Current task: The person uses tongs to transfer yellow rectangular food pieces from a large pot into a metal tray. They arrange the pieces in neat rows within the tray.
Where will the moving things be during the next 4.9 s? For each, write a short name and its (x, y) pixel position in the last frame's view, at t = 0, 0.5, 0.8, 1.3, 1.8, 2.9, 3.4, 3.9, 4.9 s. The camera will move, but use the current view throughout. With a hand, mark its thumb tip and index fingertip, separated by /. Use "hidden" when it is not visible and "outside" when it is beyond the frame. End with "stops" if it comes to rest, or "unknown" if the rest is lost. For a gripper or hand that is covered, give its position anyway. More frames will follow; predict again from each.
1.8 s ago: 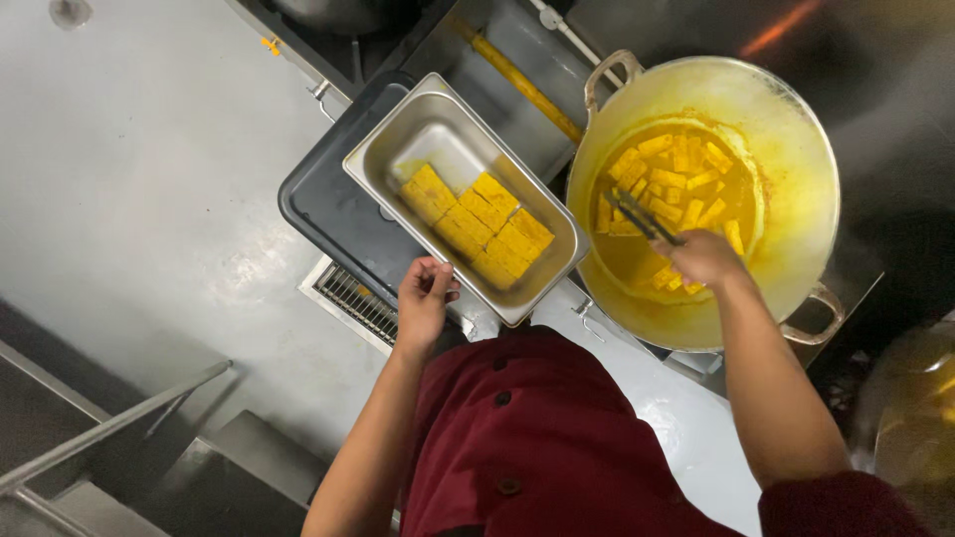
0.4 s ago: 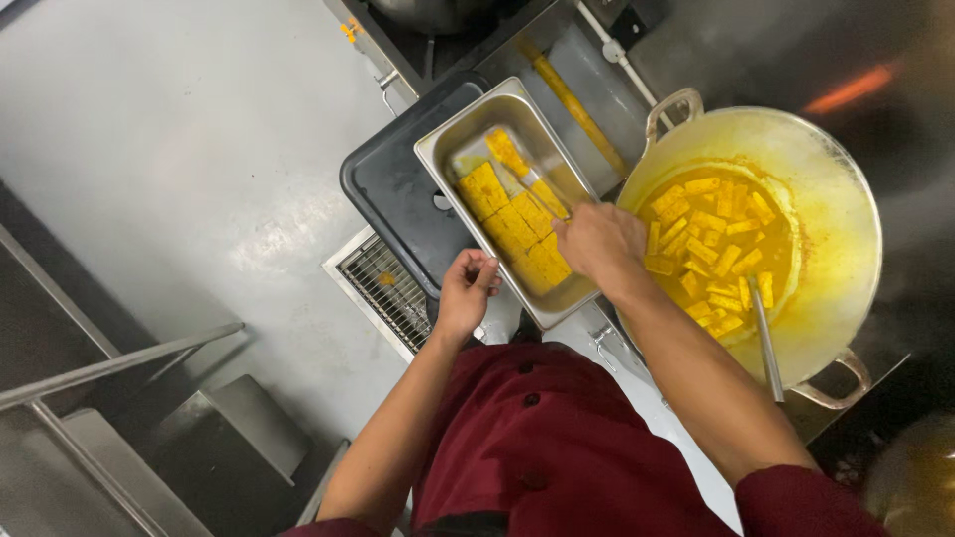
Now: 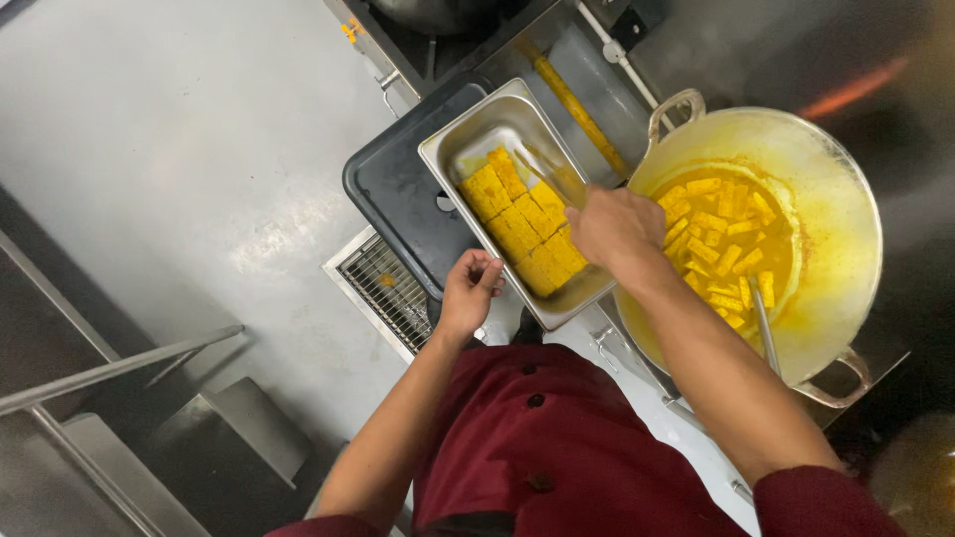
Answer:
metal tongs: (549, 176) (683, 193) (709, 280) (696, 272) (757, 223) (620, 159) (685, 261) (741, 240) (757, 245)
rectangular metal tray: (518, 204) (518, 204) (518, 204) (518, 204) (518, 204) (518, 204) (518, 204) (508, 205) (462, 213)
yellow food piece: hidden hidden (675, 259) (668, 261) (705, 160) (534, 166) stops
left hand: (500, 262)/(498, 263) (500, 262)/(498, 263) (499, 263)/(498, 265) (494, 264)/(491, 263) (497, 262)/(496, 262) (501, 264)/(499, 267) (495, 263)/(495, 266) (482, 258)/(478, 247) (422, 253)/(421, 251)
right hand: (571, 214)/(592, 209) (682, 231)/(694, 217) (721, 308)/(745, 299) (711, 302)/(725, 297) (773, 265)/(777, 263) (639, 201)/(654, 178) (690, 282)/(709, 301) (757, 273)/(764, 278) (763, 284)/(763, 300)

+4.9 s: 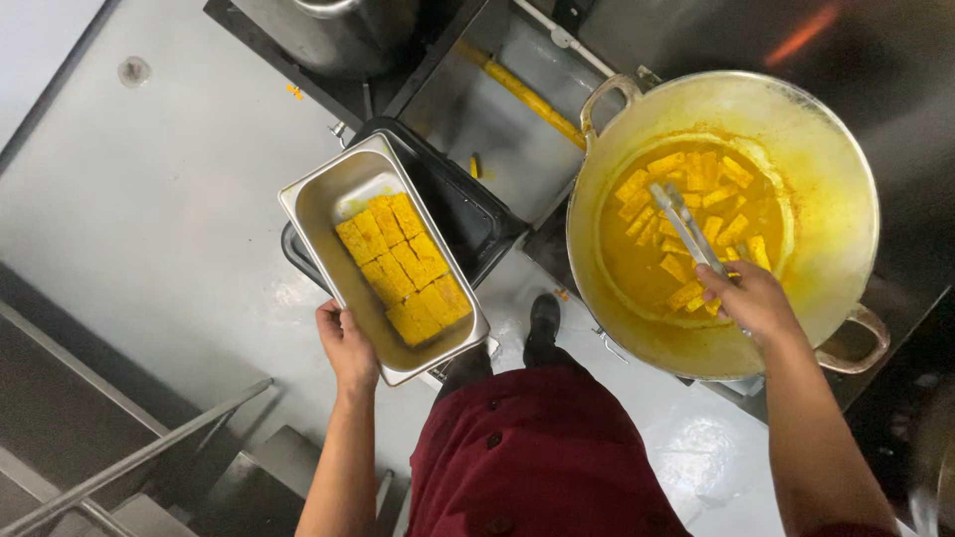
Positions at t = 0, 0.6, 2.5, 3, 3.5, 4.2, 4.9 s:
metal tongs: (686, 228) (644, 243) (619, 171) (537, 148) (685, 301) (654, 300) (653, 290)
rectangular metal tray: (384, 258) (380, 260) hidden (404, 394) (402, 314) (385, 249) (385, 244)
yellow food piece: (475, 166) (475, 166) (607, 166) (502, 112) (653, 271) hidden hidden
right hand: (697, 269)/(707, 283) (653, 271)/(646, 267) (623, 192)/(635, 188) (559, 188)/(559, 201) (697, 328)/(701, 338) (656, 324)/(680, 329) (663, 315)/(681, 321)

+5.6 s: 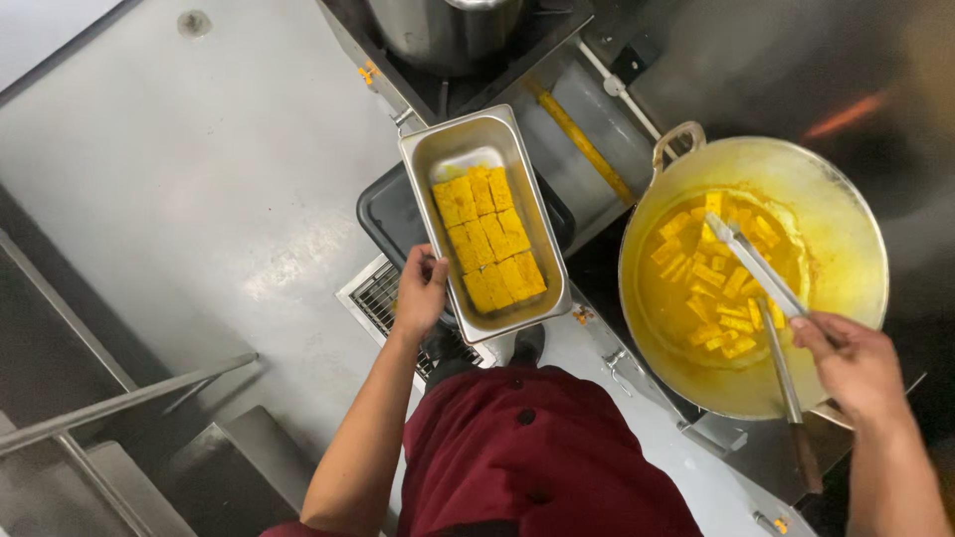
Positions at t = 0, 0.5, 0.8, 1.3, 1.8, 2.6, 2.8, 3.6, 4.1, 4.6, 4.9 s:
metal tongs: (758, 270) (491, 165) (502, 160) (529, 152) (519, 158) (510, 186) (512, 178) (767, 329) (749, 321) (796, 306) (675, 308)
rectangular metal tray: (485, 224) (498, 230) (502, 232) (502, 232) (496, 230) (499, 229) (500, 230) (490, 213) (490, 209) (516, 216) (522, 214)
yellow food piece: (713, 213) (464, 168) stops
yellow food piece: hidden hidden hidden hidden hidden hidden hidden (732, 296) (718, 294) (739, 259) (586, 251)
left hand: (446, 259)/(444, 252) (457, 264)/(452, 259) (460, 266)/(453, 261) (461, 268)/(456, 264) (458, 266)/(454, 264) (459, 266)/(457, 267) (461, 266)/(459, 268) (443, 275)/(449, 281) (453, 276)/(454, 278) (487, 282)/(487, 289) (506, 286)/(504, 295)
right hand: (791, 324)/(801, 319) (533, 175)/(545, 148) (534, 170)/(541, 142) (542, 181)/(552, 163) (558, 183)/(577, 164) (520, 205)/(539, 194) (533, 205)/(559, 194) (776, 366)/(805, 350) (766, 347)/(782, 339) (809, 344)/(826, 335) (708, 347)/(726, 327)

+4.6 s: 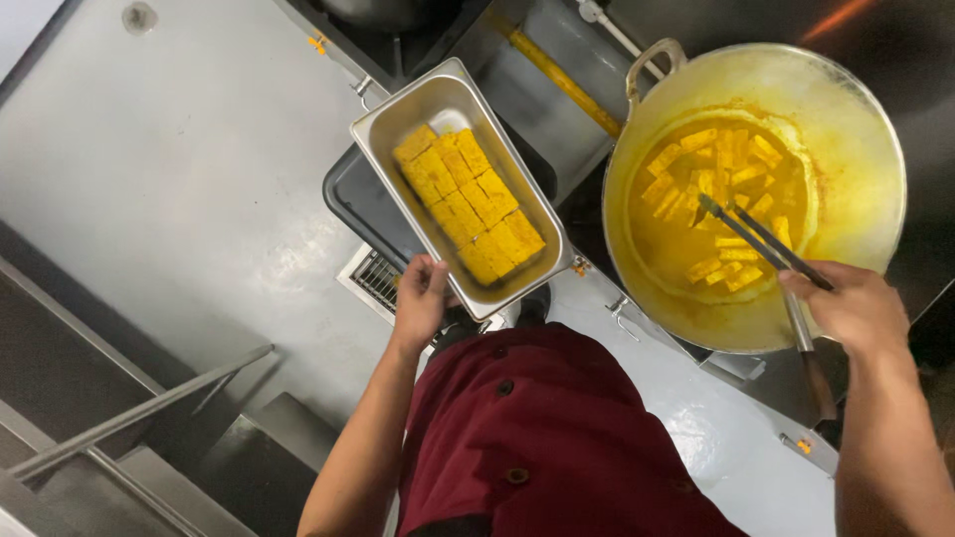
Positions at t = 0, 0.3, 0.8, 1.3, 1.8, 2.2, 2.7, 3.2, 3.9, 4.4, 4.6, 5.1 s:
metal tongs: (764, 243) (632, 264) (542, 253) (714, 206) (720, 283) (715, 278) (743, 245) (571, 279) (745, 305) (741, 293) (747, 296) (617, 253)
yellow food piece: (703, 201) (540, 216) (492, 264) stops
yellow food piece: hidden hidden hidden hidden hidden (701, 254) (681, 197) (511, 243) (507, 250) stops
yellow food piece: hidden hidden hidden hidden hidden hidden hidden hidden (725, 267) (725, 267) (731, 265) (531, 205)
left hand: (442, 263)/(444, 270) (461, 265)/(461, 274) (465, 265)/(463, 272) (453, 265)/(458, 268) (432, 267)/(436, 270) (431, 265)/(435, 269) (447, 258)/(451, 260) (454, 254)/(456, 255) (399, 275)/(405, 282) (394, 275)/(398, 283) (398, 272)/(402, 279) (437, 254)/(441, 255)
right hand: (779, 281)/(798, 268) (666, 301)/(688, 277) (576, 293)/(590, 273) (732, 263)/(768, 244) (730, 303)/(743, 333) (718, 294)/(754, 306) (781, 294)/(790, 281) (576, 301)/(601, 282) (762, 321)/(781, 344) (751, 312)/(760, 338) (765, 323)/(769, 338) (655, 283)/(678, 262)

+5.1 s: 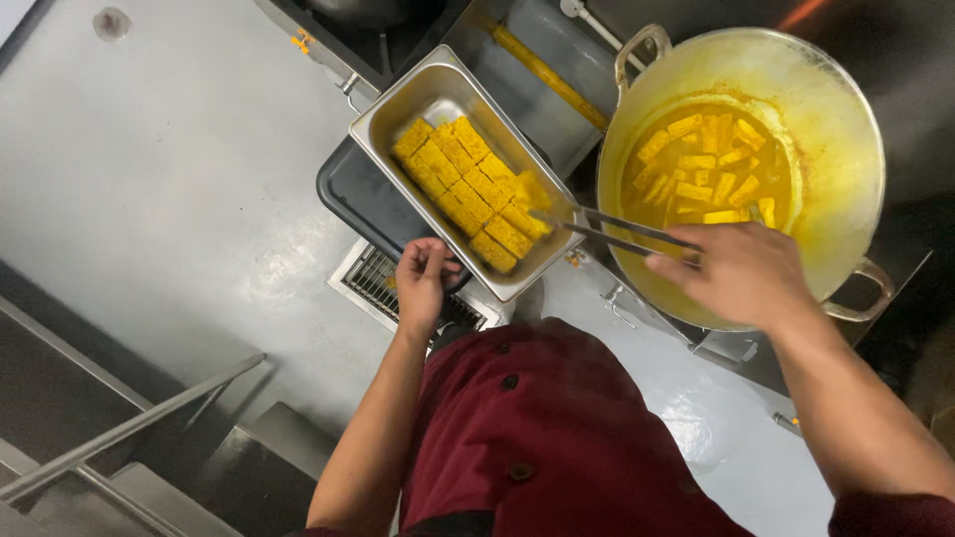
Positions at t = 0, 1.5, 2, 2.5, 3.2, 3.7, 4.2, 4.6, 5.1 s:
metal tongs: (619, 234) (750, 272) (772, 242) (588, 229) (589, 214) (760, 277) (733, 259) (782, 229) (509, 206)
yellow food piece: (531, 191) (519, 230) stops
yellow food piece: hidden (729, 254) (732, 197) (540, 200) (532, 215) stops
yellow food piece: hidden hidden hidden hidden hidden (733, 221) (721, 234) (747, 176) (452, 215)
left hand: (438, 244)/(442, 245) (396, 264)/(397, 270) (413, 253)/(417, 256) (450, 242)/(448, 245) (438, 242)/(438, 242) (404, 262)/(407, 267) (405, 257)/(408, 261) (429, 246)/(431, 246) (441, 244)/(442, 245)
right hand: (658, 262)/(680, 241) (748, 284)/(788, 298) (792, 286)/(804, 286) (616, 266)/(643, 249) (603, 239)/(620, 214) (763, 278)/(763, 306) (737, 282)/(736, 298) (794, 277)/(806, 271) (552, 220)/(552, 199)

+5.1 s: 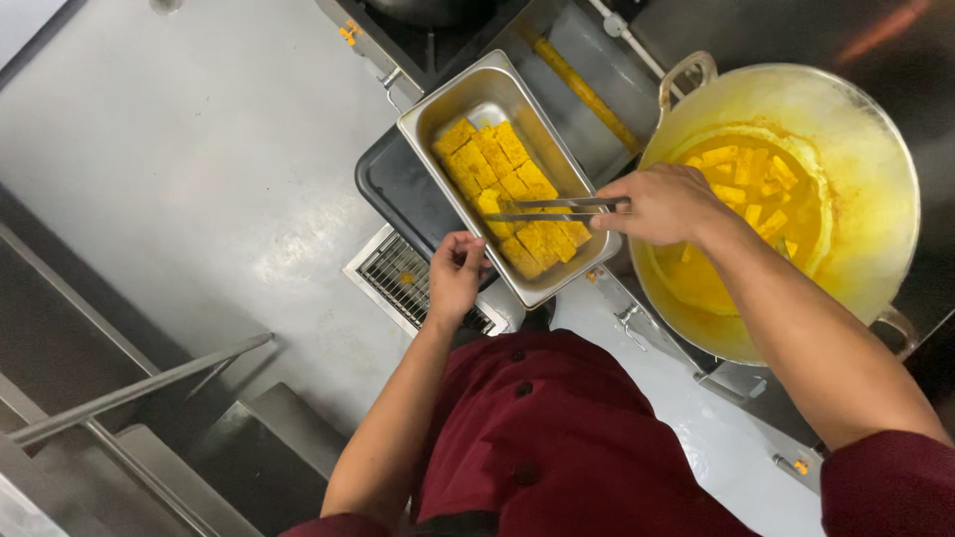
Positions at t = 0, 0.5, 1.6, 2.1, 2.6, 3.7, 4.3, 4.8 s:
metal tongs: (555, 209) (546, 193) (746, 193) (719, 266) (730, 281) (727, 266) (584, 231) (558, 189)
yellow food piece: hidden hidden hidden hidden hidden (686, 222) (510, 187) (502, 203)
left hand: (481, 240)/(480, 241) (485, 242)/(482, 243) (446, 253)/(449, 256) (441, 254)/(442, 259) (454, 252)/(454, 255) (446, 250)/(447, 254) (476, 238)/(477, 242) (477, 239)/(478, 242)
right hand: (598, 226)/(599, 206) (586, 218)/(598, 201) (756, 239)/(771, 248) (725, 286)/(749, 298) (741, 303)/(760, 315) (742, 292)/(754, 296) (623, 270)/(624, 262) (571, 215)/(582, 181)

